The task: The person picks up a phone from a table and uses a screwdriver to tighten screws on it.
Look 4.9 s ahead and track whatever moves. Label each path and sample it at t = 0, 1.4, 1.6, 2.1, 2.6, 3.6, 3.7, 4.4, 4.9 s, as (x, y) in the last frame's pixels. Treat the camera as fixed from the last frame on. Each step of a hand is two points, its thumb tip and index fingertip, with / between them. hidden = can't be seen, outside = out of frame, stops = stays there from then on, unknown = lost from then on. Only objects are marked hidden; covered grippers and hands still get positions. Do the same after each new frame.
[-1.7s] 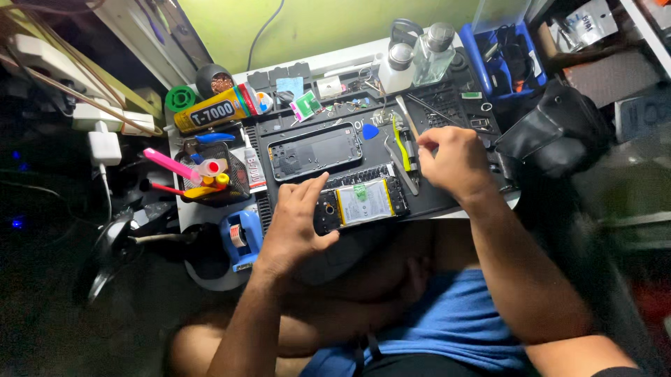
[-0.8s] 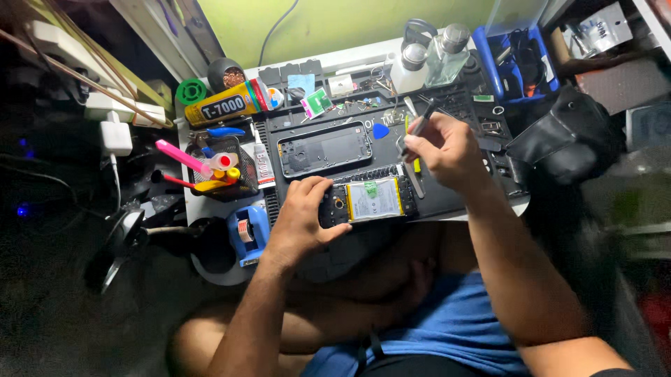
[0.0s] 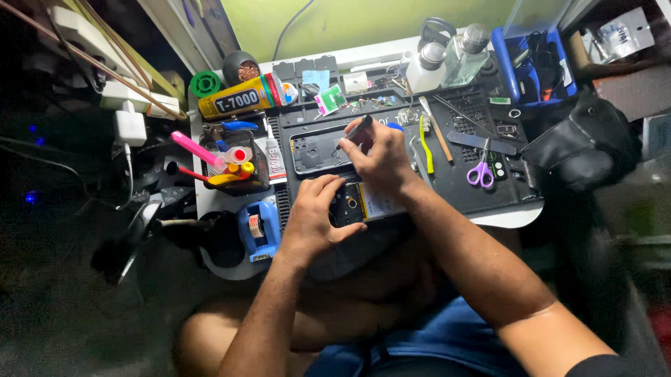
black precision screwdriver: (354, 133) (373, 155) (376, 155) (381, 156) (374, 162) (366, 167) (365, 168) (361, 165) (359, 165)
left hand: (362, 229)/(344, 180) (344, 183)/(343, 182) (342, 183)/(343, 183) (348, 190)/(347, 188) (354, 201)/(354, 197) stops
right hand: (341, 139)/(346, 135) (360, 160)/(365, 154) (358, 165)/(362, 157) (364, 162)/(370, 156) (360, 170)/(363, 162) (354, 170)/(350, 156) (351, 167)/(347, 155) (348, 168)/(354, 157) (350, 166)/(342, 150)

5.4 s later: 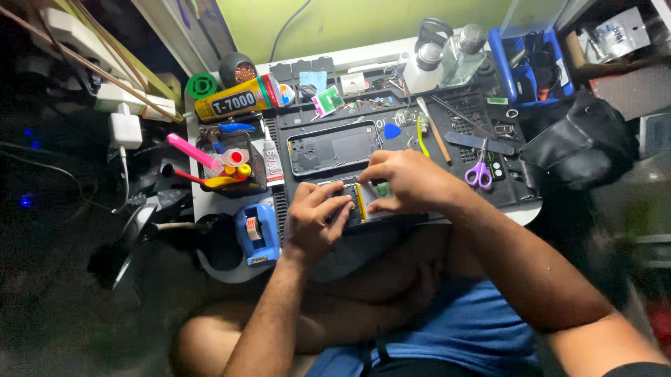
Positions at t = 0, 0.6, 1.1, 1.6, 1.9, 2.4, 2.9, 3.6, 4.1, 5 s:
opened smartphone with exposed battery: (371, 202) (370, 202) (374, 201) (373, 201) (372, 203) (378, 185) (344, 197) (346, 200) stops
left hand: (350, 203)/(349, 199) (351, 202)/(349, 202) (356, 200)/(353, 204) (357, 201)/(353, 202) (333, 165)/(334, 161) (308, 171)/(282, 149) (356, 188)/(303, 164) (364, 197)/(308, 162) (364, 204)/(306, 162) (373, 213)/(312, 156)
right hand: (370, 209)/(368, 185) (367, 185)/(368, 178) (393, 171)/(390, 167) (390, 217)/(398, 186) (397, 232)/(389, 179) (391, 216)/(397, 170) (387, 204)/(376, 192) (376, 213)/(372, 203) (375, 216)/(371, 206) (372, 202)/(370, 194)

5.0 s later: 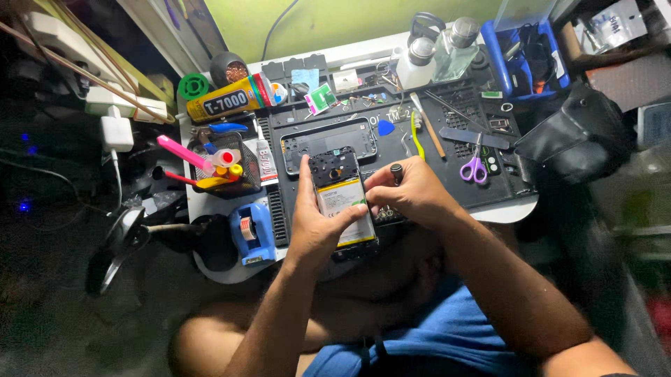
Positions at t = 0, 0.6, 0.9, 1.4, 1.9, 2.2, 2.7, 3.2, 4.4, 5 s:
opened smartphone with exposed battery: (342, 201) (343, 204) (346, 189) (363, 199) (368, 199) (367, 200) stops
black precision screwdriver: (397, 175) (393, 162) (392, 155) (390, 142) (387, 127) (356, 137) (366, 135) (369, 149) (383, 154) (373, 196)
left hand: (366, 211)/(304, 155) (363, 212)/(306, 160) (337, 192)/(293, 173) (341, 215)/(322, 178) (347, 235)/(321, 178) (347, 235)/(325, 184) (333, 178)/(322, 159) (334, 174)/(332, 171) (339, 183)/(338, 177) (342, 194)/(341, 190)
right hand: (366, 200)/(363, 191) (364, 178)/(359, 173) (354, 230)/(364, 175) (395, 226)/(375, 179) (371, 124)/(361, 134) (344, 135)/(347, 136) (362, 124)/(363, 128) (365, 134)/(365, 140) (376, 144)/(378, 146) (354, 202)/(361, 201)

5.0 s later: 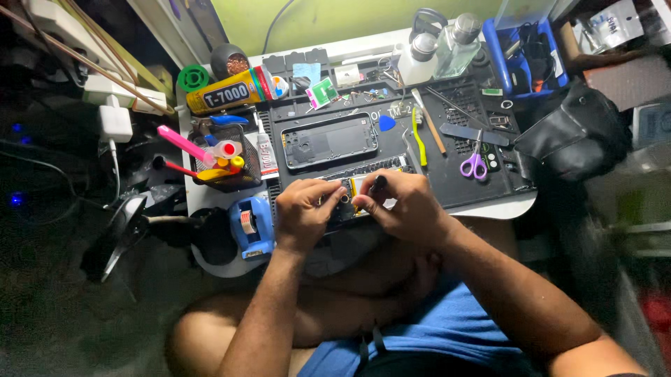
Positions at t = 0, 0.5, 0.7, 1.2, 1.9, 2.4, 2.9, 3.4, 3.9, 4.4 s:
black precision screwdriver: (375, 190) (358, 203) (358, 204) (352, 205) (353, 203) (365, 173) (365, 173) (366, 174) (365, 171) (369, 168)
right hand: (356, 195)/(363, 195) (356, 212)/(338, 193) (351, 211)/(338, 193) (349, 213)/(331, 191) (350, 212)/(336, 195) (352, 179)/(362, 165) (352, 178)/(362, 166) (354, 180)/(362, 166) (355, 176)/(369, 164) (360, 172)/(374, 159)

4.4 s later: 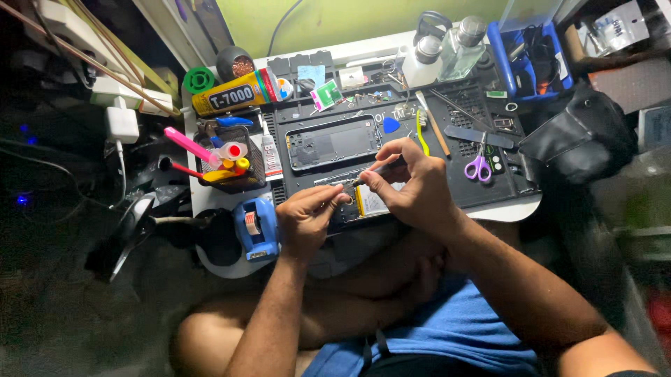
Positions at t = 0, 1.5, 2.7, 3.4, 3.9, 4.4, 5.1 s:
black precision screwdriver: (374, 170) (366, 169) (361, 169) (357, 165) (360, 165) (359, 168) (356, 171)
left hand: (347, 193)/(343, 187) (336, 186)/(335, 180) (337, 189)/(338, 183) (342, 191)/(338, 189) (341, 188)/(337, 188) (341, 190)/(338, 187) (310, 193)/(313, 166)
right hand: (365, 174)/(379, 161) (361, 174)/(362, 160) (351, 174)/(350, 160) (348, 169)/(355, 154) (349, 171)/(357, 156) (350, 176)/(349, 158) (347, 181)/(348, 163)

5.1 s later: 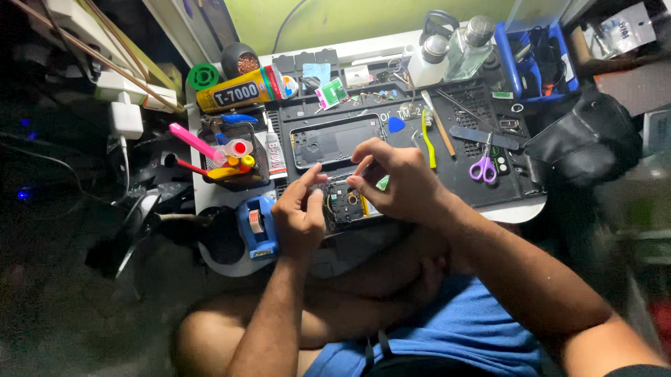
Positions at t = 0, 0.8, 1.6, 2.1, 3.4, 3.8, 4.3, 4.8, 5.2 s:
black precision screwdriver: (363, 171) (342, 170) (336, 168) (346, 140) (353, 155) (356, 155) (349, 182) (334, 192) (330, 190)
left hand: (316, 192)/(319, 165) (310, 187)/(319, 165) (311, 188)/(320, 170) (319, 191)/(325, 179) (334, 183)/(331, 179) (335, 185)/(333, 180) (319, 190)/(321, 167) stops
right hand: (353, 180)/(354, 162) (334, 176)/(327, 159) (335, 175)/(320, 155) (335, 157)/(334, 135) (346, 157)/(344, 138) (347, 156)/(350, 138) (344, 190)/(337, 172) (333, 202)/(315, 179) (327, 197)/(324, 180)

